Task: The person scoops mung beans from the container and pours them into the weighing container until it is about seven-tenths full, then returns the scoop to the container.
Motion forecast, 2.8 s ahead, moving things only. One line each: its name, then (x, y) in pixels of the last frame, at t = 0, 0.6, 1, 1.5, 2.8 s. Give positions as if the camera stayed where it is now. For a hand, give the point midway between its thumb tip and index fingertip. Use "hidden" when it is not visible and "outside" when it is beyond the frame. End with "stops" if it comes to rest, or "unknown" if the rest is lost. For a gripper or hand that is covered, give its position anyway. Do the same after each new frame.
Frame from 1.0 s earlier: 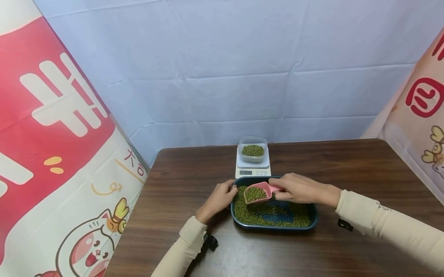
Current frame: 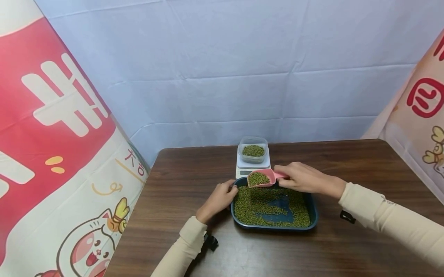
pink plastic scoop: (262, 178) (262, 165) (263, 157) (265, 149) (265, 143)
right hand: (286, 180) (284, 168) (284, 160) (285, 153) (282, 146)

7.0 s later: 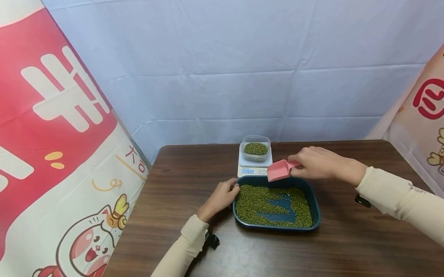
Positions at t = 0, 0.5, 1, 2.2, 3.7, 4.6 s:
pink plastic scoop: (280, 170) (286, 179) (292, 186) (288, 191) (272, 189) (264, 190)
right hand: (300, 170) (306, 178) (310, 186) (304, 192) (289, 189) (280, 188)

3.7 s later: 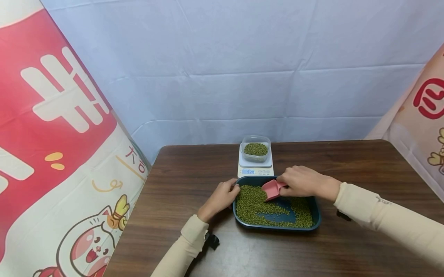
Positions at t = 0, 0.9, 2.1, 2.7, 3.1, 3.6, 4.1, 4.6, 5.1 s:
pink plastic scoop: (272, 189) (264, 190) (258, 197) (254, 202) (252, 205) stops
right hand: (289, 190) (280, 189) (274, 195) (270, 200) (268, 203) (269, 206) (269, 206) (270, 207) (271, 203)

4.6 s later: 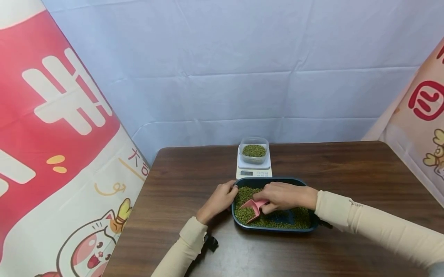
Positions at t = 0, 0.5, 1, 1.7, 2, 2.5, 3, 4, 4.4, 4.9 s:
pink plastic scoop: (250, 211) (250, 209) (254, 203) (258, 196) (259, 192) (259, 185) (261, 175) (266, 154) (266, 149) (266, 145)
right hand: (269, 208) (270, 205) (273, 201) (279, 195) (281, 192) (283, 185) (283, 176) (286, 158) (285, 153) (285, 149)

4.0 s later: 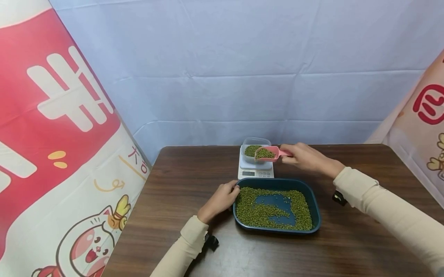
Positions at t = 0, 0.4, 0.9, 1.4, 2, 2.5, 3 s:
pink plastic scoop: (268, 154) (268, 149) (269, 145) (269, 146) stops
right hand: (288, 159) (287, 154) (287, 150) stops

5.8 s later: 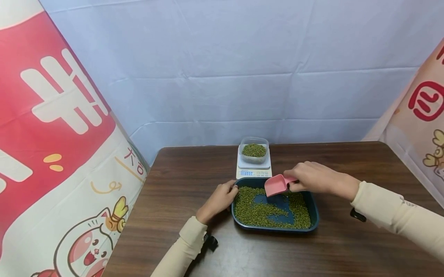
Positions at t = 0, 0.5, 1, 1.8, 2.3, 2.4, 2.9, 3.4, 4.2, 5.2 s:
pink plastic scoop: (276, 185) (280, 199) (274, 202) (263, 203) (255, 204) (254, 205) (248, 207) (249, 204) (257, 196) (261, 174)
right hand: (297, 185) (297, 198) (291, 201) (281, 203) (271, 205) (269, 205) (266, 207) (269, 203) (279, 197) (284, 177)

